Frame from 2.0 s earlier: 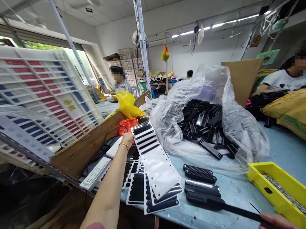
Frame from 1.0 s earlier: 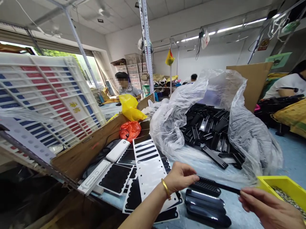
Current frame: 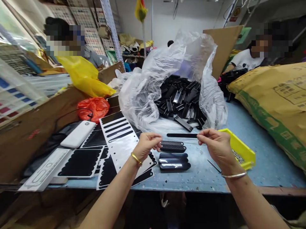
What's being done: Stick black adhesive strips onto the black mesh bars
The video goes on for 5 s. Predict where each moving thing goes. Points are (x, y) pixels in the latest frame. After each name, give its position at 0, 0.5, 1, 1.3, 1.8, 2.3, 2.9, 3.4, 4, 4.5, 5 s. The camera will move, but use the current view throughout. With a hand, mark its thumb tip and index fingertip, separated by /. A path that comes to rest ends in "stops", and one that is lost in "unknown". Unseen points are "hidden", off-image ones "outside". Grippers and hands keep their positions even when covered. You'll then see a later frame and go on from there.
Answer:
black adhesive strip: (183, 135) (173, 143) (172, 145) stops
left hand: (163, 137)/(162, 137) (158, 146)/(161, 144) (159, 148)/(162, 145) (160, 148)/(162, 145) (158, 146)/(161, 145) (161, 147)/(162, 145) (161, 147)/(162, 145) (160, 147)/(162, 145) (159, 148)/(162, 145) (160, 141)/(161, 148) (161, 143)/(161, 147)
right hand: (196, 134)/(200, 136) (186, 143)/(189, 145) stops

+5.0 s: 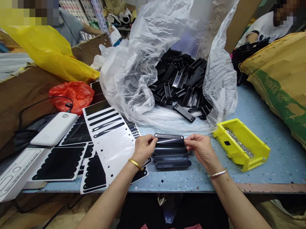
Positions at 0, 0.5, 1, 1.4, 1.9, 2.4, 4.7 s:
white backing sheet with black strips: (109, 138) (109, 138) (109, 138) (109, 138) (109, 138) (109, 138) (119, 147)
right hand: (184, 140)/(188, 141) (184, 141)/(187, 142) (184, 140)/(186, 142) (184, 140)/(188, 142) (184, 140)/(187, 142) (184, 140)/(189, 141) (130, 190)/(119, 193)

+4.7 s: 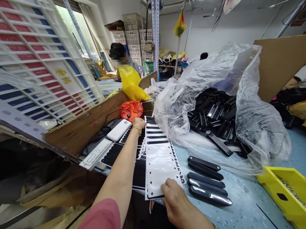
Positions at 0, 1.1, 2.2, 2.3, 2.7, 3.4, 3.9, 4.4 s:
white backing sheet with black strips: (160, 156) (168, 181) (145, 162) (148, 163) (152, 163) stops
black adhesive strip: hidden hidden (216, 163) (215, 162) (209, 158) (205, 158) stops
right hand: (168, 199)/(160, 197) (154, 141)/(152, 142) (238, 169)/(238, 162) (239, 170)/(240, 168) (224, 162)/(225, 162) (218, 160)/(220, 160) stops

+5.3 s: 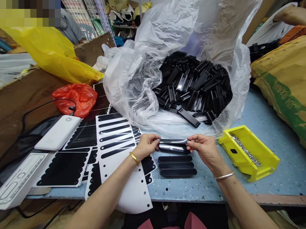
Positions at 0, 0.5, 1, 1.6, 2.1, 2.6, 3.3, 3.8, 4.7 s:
left hand: (160, 142)/(162, 140) (160, 143)/(163, 141) (161, 143)/(162, 140) (161, 142)/(163, 140) (162, 139)/(163, 141) (162, 138)/(163, 141) (164, 144)/(165, 142) (168, 153)/(163, 150) (163, 146)/(165, 140)
right hand: (186, 142)/(188, 140) (187, 142)/(189, 140) (188, 142)/(190, 140) (186, 142)/(189, 141) (186, 143)/(189, 141) (187, 142)/(189, 141) (191, 140)/(193, 138) stops

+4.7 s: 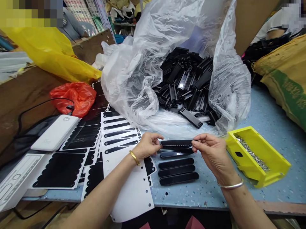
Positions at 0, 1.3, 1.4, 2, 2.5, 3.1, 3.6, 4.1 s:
left hand: (162, 148)/(165, 141) (164, 142)/(160, 144) (163, 143)/(160, 145) (160, 143)/(160, 145) (164, 148)/(166, 142) stops

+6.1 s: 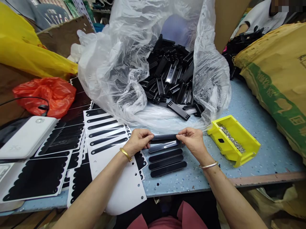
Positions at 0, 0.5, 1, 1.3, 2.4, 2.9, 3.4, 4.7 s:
left hand: (156, 136)/(154, 138) (155, 136)/(154, 138) (154, 136)/(155, 138) (154, 136)/(155, 138) (155, 137)/(155, 139) (156, 137)/(155, 139) (156, 137)/(156, 139) (161, 142)/(161, 140)
right hand: (176, 135)/(178, 135) (176, 134)/(178, 134) (176, 135)/(178, 136) (177, 134)/(179, 135) (176, 133)/(178, 133) (177, 132)/(178, 133) (175, 132)/(177, 130) (178, 135)/(179, 126)

